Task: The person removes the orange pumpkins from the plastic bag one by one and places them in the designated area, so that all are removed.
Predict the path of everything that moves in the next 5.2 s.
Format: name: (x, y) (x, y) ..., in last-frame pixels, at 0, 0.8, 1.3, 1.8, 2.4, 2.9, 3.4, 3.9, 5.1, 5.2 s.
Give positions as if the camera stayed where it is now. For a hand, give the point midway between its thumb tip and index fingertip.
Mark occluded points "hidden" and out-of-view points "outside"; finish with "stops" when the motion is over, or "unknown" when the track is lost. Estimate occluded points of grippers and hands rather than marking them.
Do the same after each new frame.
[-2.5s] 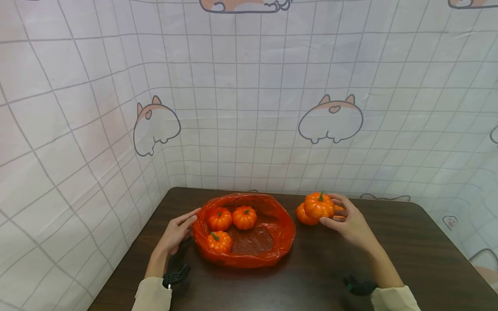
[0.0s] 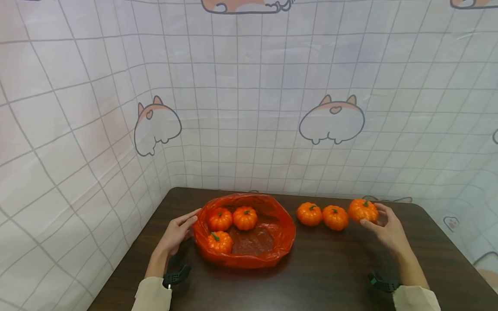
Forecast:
right hand: (362, 209) (363, 216) (362, 218) (362, 217) (361, 216) (360, 215) (361, 215) (365, 212) (269, 223) (264, 223)

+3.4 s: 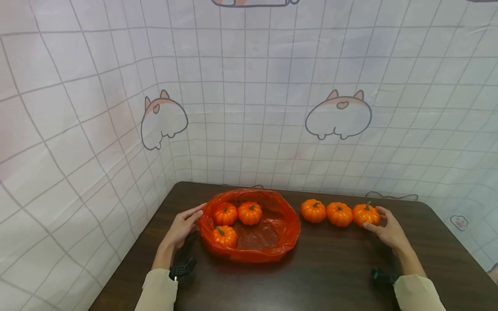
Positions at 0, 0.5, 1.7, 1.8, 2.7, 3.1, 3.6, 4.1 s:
right hand: (366, 212) (370, 209) (274, 218) (269, 218) (253, 209) stops

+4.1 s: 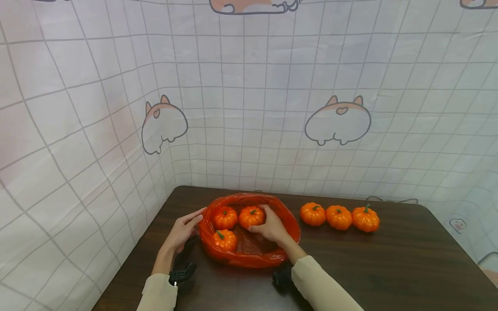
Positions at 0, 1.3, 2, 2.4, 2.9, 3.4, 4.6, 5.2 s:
small orange pumpkin: (251, 218) (259, 220) (268, 222) (276, 223) (289, 224) (308, 226) (327, 230) (328, 233)
right hand: (252, 214) (261, 217) (270, 219) (276, 221) (290, 222) (309, 223) (327, 227) (328, 231)

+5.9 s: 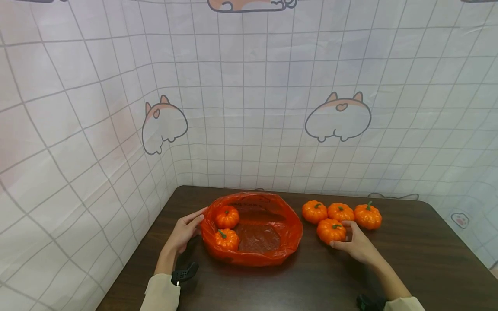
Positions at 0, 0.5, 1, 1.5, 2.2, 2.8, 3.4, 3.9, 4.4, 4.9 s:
small orange pumpkin: (226, 239) (226, 239) (226, 239) (226, 239) (226, 239) (226, 239) (226, 240) (229, 240) (235, 236) (248, 233)
right hand: (332, 229) (332, 229) (334, 227) (316, 209) (245, 230) (231, 234) (229, 235) (231, 234) (238, 229) (250, 226)

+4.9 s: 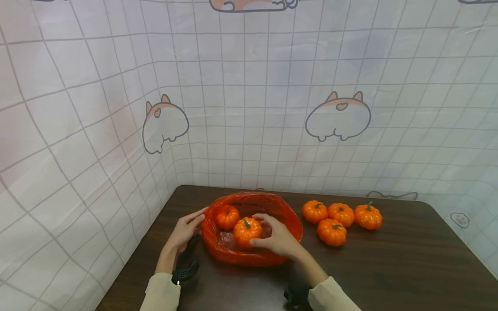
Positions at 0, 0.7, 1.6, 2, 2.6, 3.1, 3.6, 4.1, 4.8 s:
small orange pumpkin: (248, 232) (264, 229) (284, 229) (297, 229) (319, 227) (334, 222) (346, 220) (356, 222) (363, 227)
right hand: (251, 225) (266, 224) (287, 224) (299, 225) (321, 221) (335, 216) (347, 214) (356, 215) (364, 223)

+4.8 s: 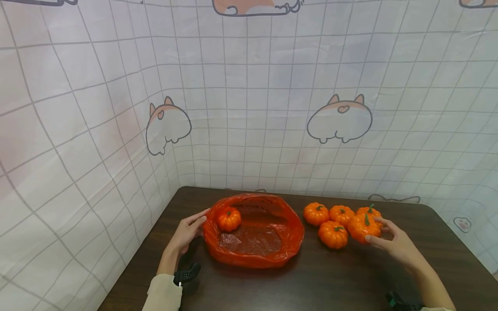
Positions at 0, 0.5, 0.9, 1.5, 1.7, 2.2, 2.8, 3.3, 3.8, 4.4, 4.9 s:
small orange pumpkin: (364, 228) (364, 234) stops
right hand: (365, 224) (364, 230) (363, 232) (363, 232) (363, 232) (363, 231) (362, 231) (364, 226) (319, 215) (260, 215) (241, 217)

